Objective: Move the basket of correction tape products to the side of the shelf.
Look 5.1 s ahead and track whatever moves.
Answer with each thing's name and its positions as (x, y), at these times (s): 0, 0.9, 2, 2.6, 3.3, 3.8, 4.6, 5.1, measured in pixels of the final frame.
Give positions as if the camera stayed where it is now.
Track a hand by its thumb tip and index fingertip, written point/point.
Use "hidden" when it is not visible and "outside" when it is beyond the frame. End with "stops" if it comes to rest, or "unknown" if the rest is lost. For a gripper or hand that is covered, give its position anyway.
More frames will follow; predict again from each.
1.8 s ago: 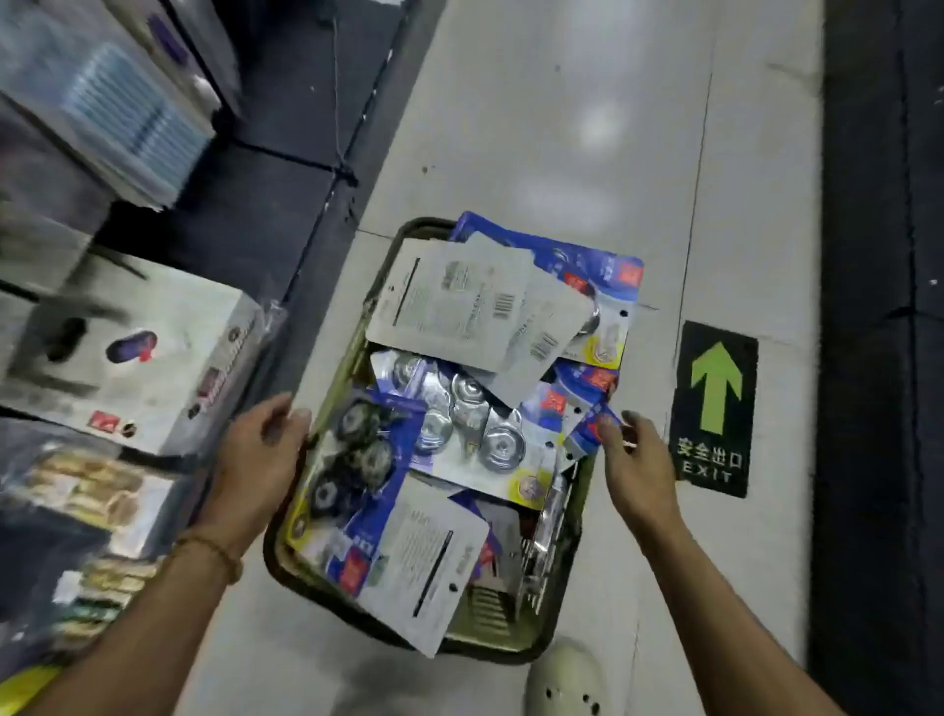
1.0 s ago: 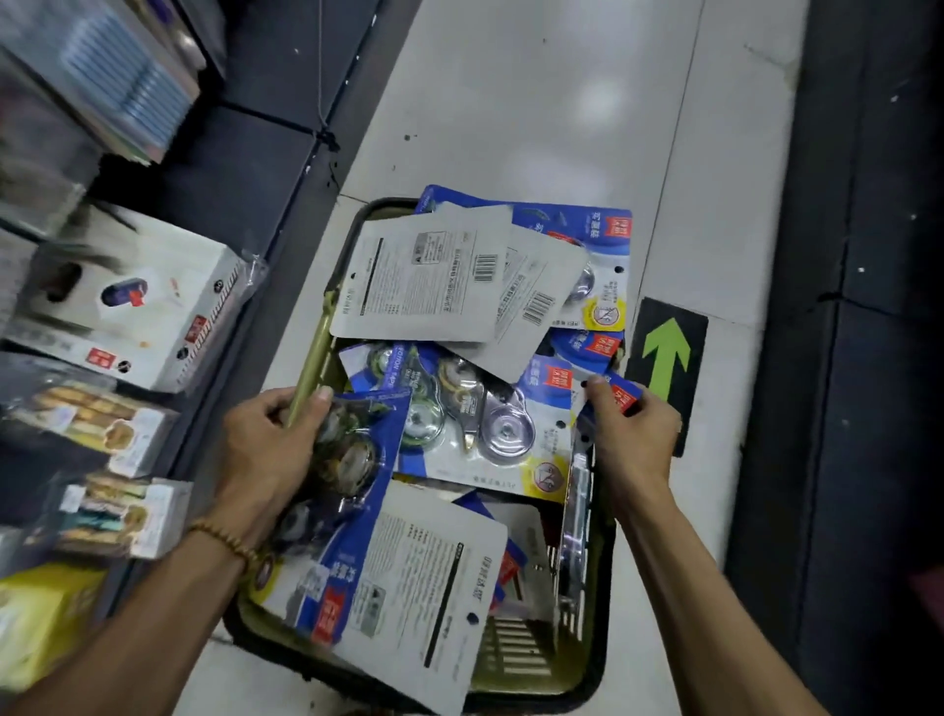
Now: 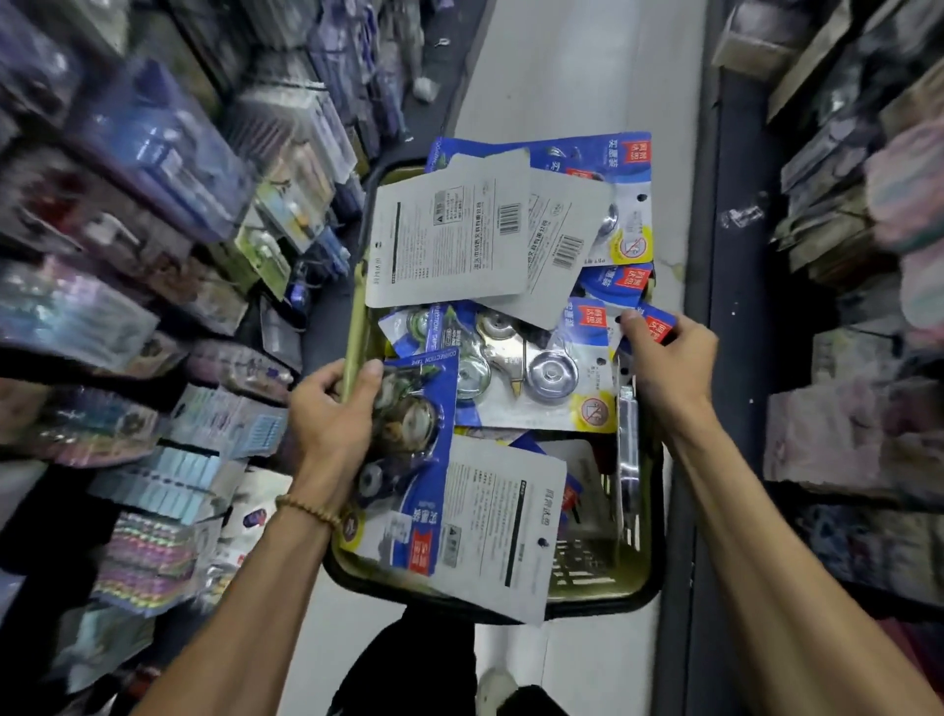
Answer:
olive green shopping basket: (501, 396) outside outside outside outside outside outside outside
left hand: (375, 356)/(370, 363) outside outside outside outside outside outside outside
right hand: (624, 311)/(625, 325) outside outside outside outside outside outside outside

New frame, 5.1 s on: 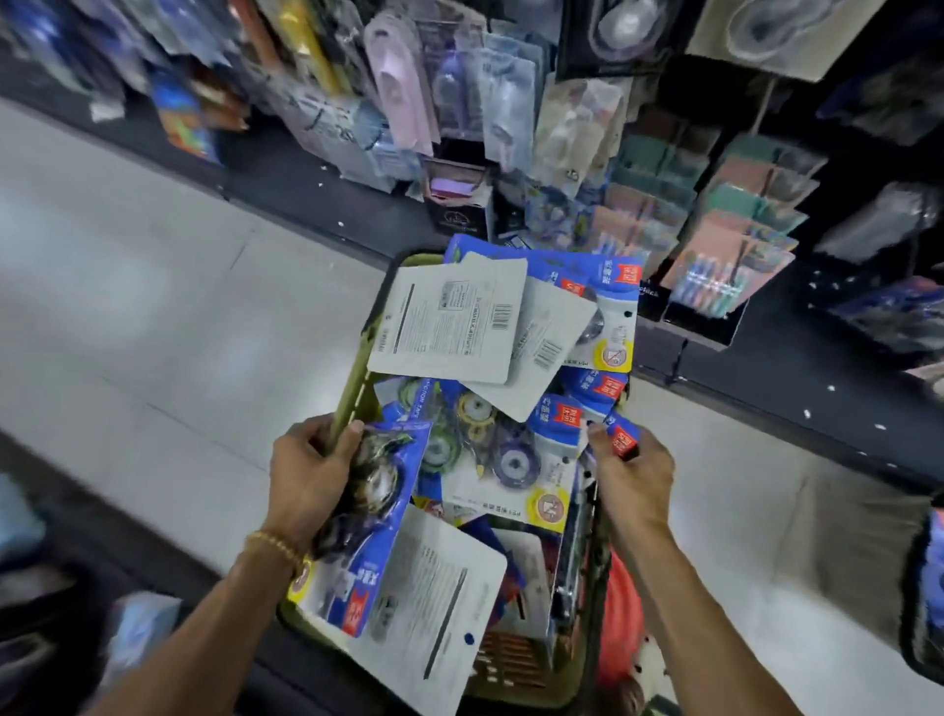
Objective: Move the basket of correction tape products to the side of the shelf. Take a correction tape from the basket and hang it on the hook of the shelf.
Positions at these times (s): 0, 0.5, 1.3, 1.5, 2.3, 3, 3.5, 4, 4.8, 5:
olive green shopping basket: (465, 480) (427, 423) (439, 401) (447, 414) stops
blue correction tape pack: (361, 520) (361, 520) (361, 520) (361, 520) (362, 417) (410, 448) (421, 454) (417, 511) (464, 568) (477, 584)
blue correction tape pack: (450, 317) (450, 317) (450, 317) (450, 317) (450, 317) (441, 324) (448, 315) (397, 362) (331, 492) (339, 503)
blue correction tape pack: (540, 347) (540, 347) (540, 347) (540, 347) (540, 347) (540, 347) (468, 341) (443, 394) (400, 496) (408, 509)
blue correction tape pack: (572, 554) (572, 554) (572, 554) (572, 554) (572, 554) (572, 554) (572, 554) (572, 554) (462, 456) (459, 466)
left hand: (361, 417)/(361, 428) (375, 376)/(374, 380) (369, 380)/(367, 378) (361, 408)/(362, 408) (384, 447)/(374, 444) (399, 392)/(379, 388) (394, 406)/(383, 406) (369, 422)/(383, 415) (369, 511)/(351, 508) (376, 524)/(357, 521)
right hand: (597, 422)/(601, 427) (509, 401)/(512, 404) (519, 381)/(529, 379) (501, 354)/(507, 351) (398, 403)/(393, 386) (440, 330)/(454, 319) (460, 331)/(468, 328) (434, 375)/(431, 376) (475, 456)/(461, 434) (470, 458)/(473, 440)

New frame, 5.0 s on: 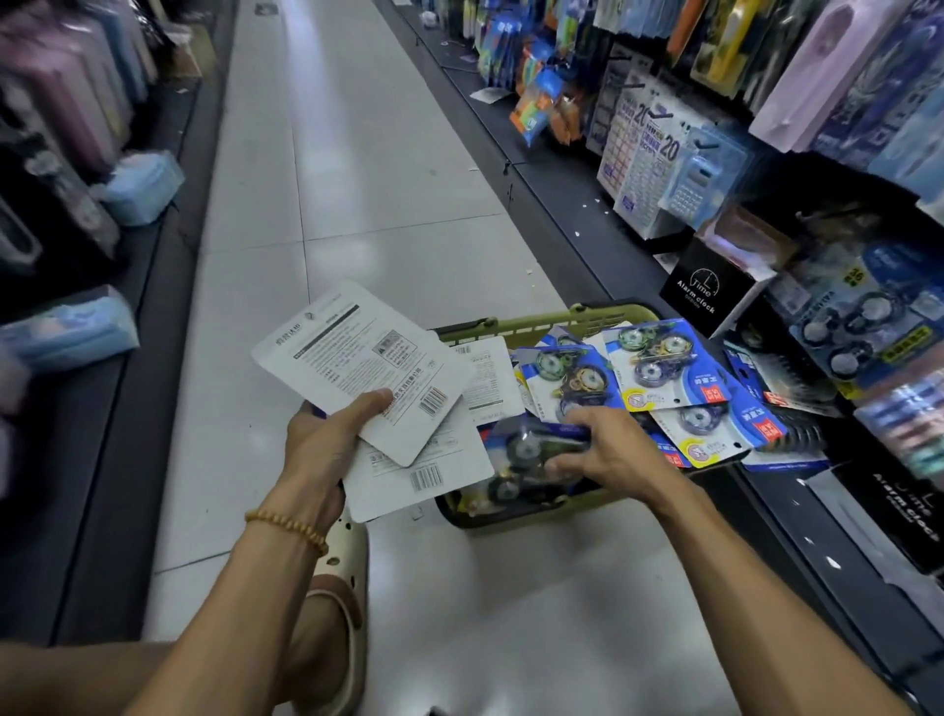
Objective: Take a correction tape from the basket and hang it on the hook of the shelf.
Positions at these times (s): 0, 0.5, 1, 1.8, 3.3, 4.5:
blue correction tape pack: (503, 382) (508, 406) (665, 406) outside (877, 253) (929, 295)
blue correction tape pack: (366, 369) (551, 370) (869, 431) outside outside outside
blue correction tape pack: (417, 455) (601, 501) outside outside outside outside
blue correction tape pack: (524, 465) (765, 396) outside outside outside outside
left hand: (391, 397)/(369, 385) (589, 413)/(549, 382) (937, 520)/(909, 481) outside outside outside
right hand: (547, 468)/(571, 450) (805, 422)/(799, 413) outside outside outside outside

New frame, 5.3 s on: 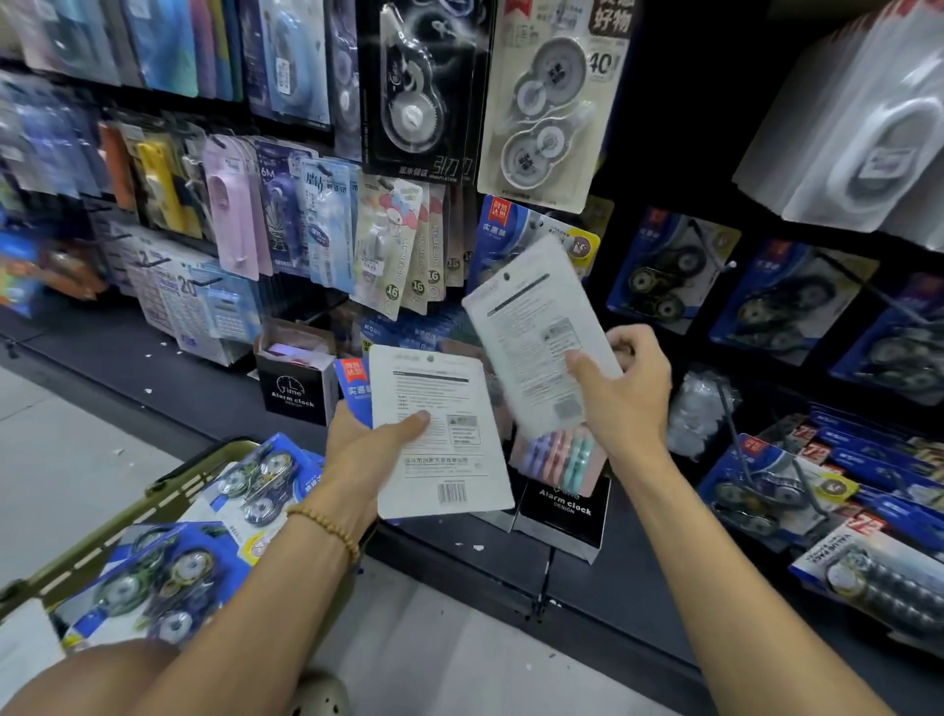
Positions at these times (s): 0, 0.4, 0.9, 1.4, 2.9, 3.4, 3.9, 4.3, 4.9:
blue correction tape pack: (357, 391) (358, 378) (362, 360) (338, 363) (377, 361) (394, 372) (412, 382) (405, 386) (484, 378)
blue correction tape pack: (541, 337) (472, 374) (530, 341) (536, 301) (540, 263) (540, 263) hidden hidden hidden
blue correction tape pack: (438, 431) (427, 441) (441, 398) (422, 392) (456, 392) (494, 380) (536, 296) (537, 286) (540, 253)
left hand: (431, 414)/(405, 397) (442, 387)/(419, 376) (442, 378)/(415, 359) (413, 377)/(379, 360) (432, 363)/(426, 361) (428, 360)/(420, 347) (410, 360)/(397, 347) (397, 371)/(386, 357) (477, 360)/(474, 348)
right hand: (574, 351)/(592, 345) (457, 435)/(459, 400) (534, 337)/(574, 332) (551, 296)/(581, 307) (442, 418)/(444, 375) (511, 366)/(539, 364) (555, 281)/(578, 293) (561, 276)/(577, 290) (499, 364)/(509, 348)

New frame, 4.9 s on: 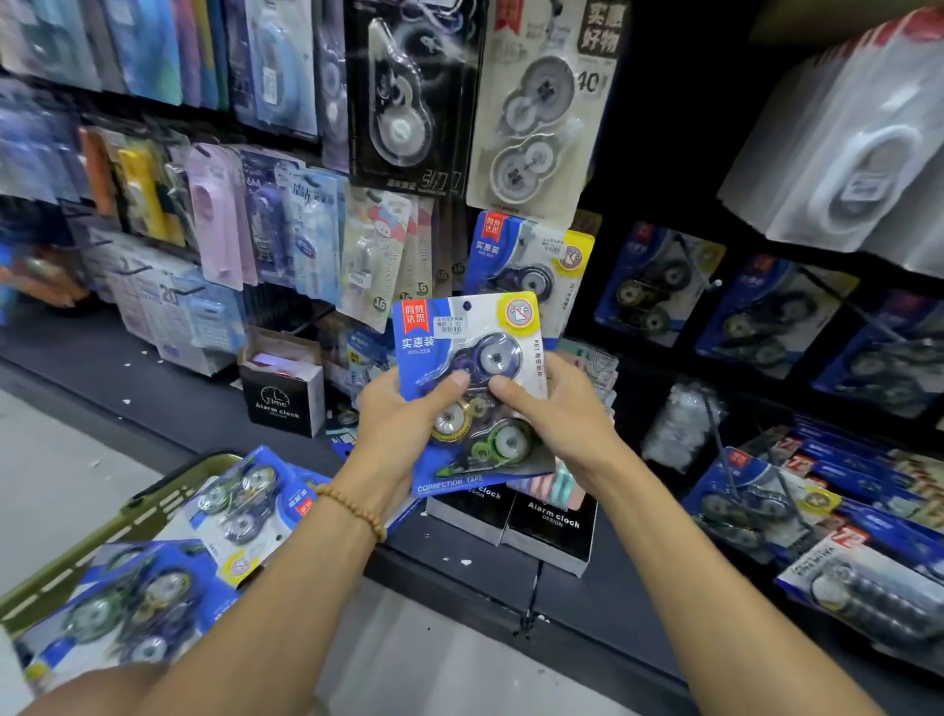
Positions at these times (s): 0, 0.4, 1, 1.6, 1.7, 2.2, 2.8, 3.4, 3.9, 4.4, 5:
blue correction tape pack: (472, 391) (509, 314) (518, 310) (511, 282) stops
blue correction tape pack: outside outside outside outside outside outside outside outside outside outside (250, 426)
blue correction tape pack: (130, 608) (130, 608) (130, 608) (130, 608) (130, 608) (130, 608) (146, 634) (137, 635) (120, 600) (138, 517) (389, 443)
blue correction tape pack: hidden hidden hidden hidden hidden hidden (79, 650) (79, 650) (107, 682) (51, 557) (295, 403)
left hand: (465, 377)/(461, 365) (395, 360)/(400, 362) (399, 379)/(400, 373) (418, 388)/(419, 385) (404, 386)/(405, 383) (37, 694)/(39, 693) outside outside outside outside (274, 445)/(294, 428)
right hand: (486, 380)/(497, 363) (520, 291)/(535, 287) (536, 298)/(548, 305) (552, 324)/(560, 321) (524, 331)/(526, 329) (224, 496)/(226, 508) (116, 615)/(194, 585) (80, 624)/(175, 572) (80, 595)/(133, 544) (148, 474)/(154, 471) (413, 415)/(411, 425)

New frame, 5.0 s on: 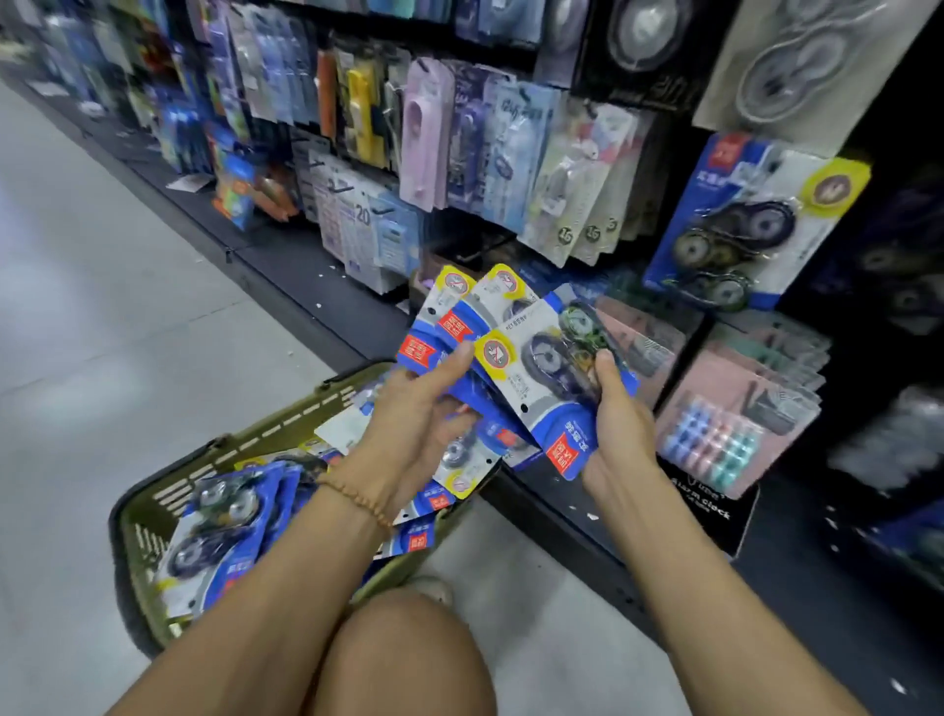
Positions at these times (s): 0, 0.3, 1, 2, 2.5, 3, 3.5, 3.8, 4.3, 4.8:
blue correction tape pack: (440, 332) (498, 306) (569, 319) (502, 299) (501, 296) (506, 294) (511, 287) (556, 290) (583, 336) (555, 332)
blue correction tape pack: (558, 376) (653, 368) (768, 376) (864, 228) (887, 218) (871, 217) (771, 238) (774, 191) stops
blue correction tape pack: (484, 317) (568, 290) (632, 300) (608, 347) (608, 348) (614, 346) (624, 346) (670, 353) (765, 260) (759, 262)
left hand: (472, 349)/(481, 340) (587, 331)/(578, 322) (702, 346)/(689, 335) (613, 317)/(593, 311) (610, 317)/(587, 311) (615, 315)/(596, 309) (629, 313)/(608, 305) (672, 328)/(656, 313) (626, 310)/(612, 305) (585, 303)/(569, 297)
right hand: (589, 353)/(579, 364) (695, 345)/(696, 349) (825, 392)/(827, 377) (887, 242)/(938, 232) (916, 228)/outside (908, 223)/outside (764, 293)/(759, 327) (737, 296)/(726, 315) (802, 218)/(862, 205) (799, 213)/(839, 212)

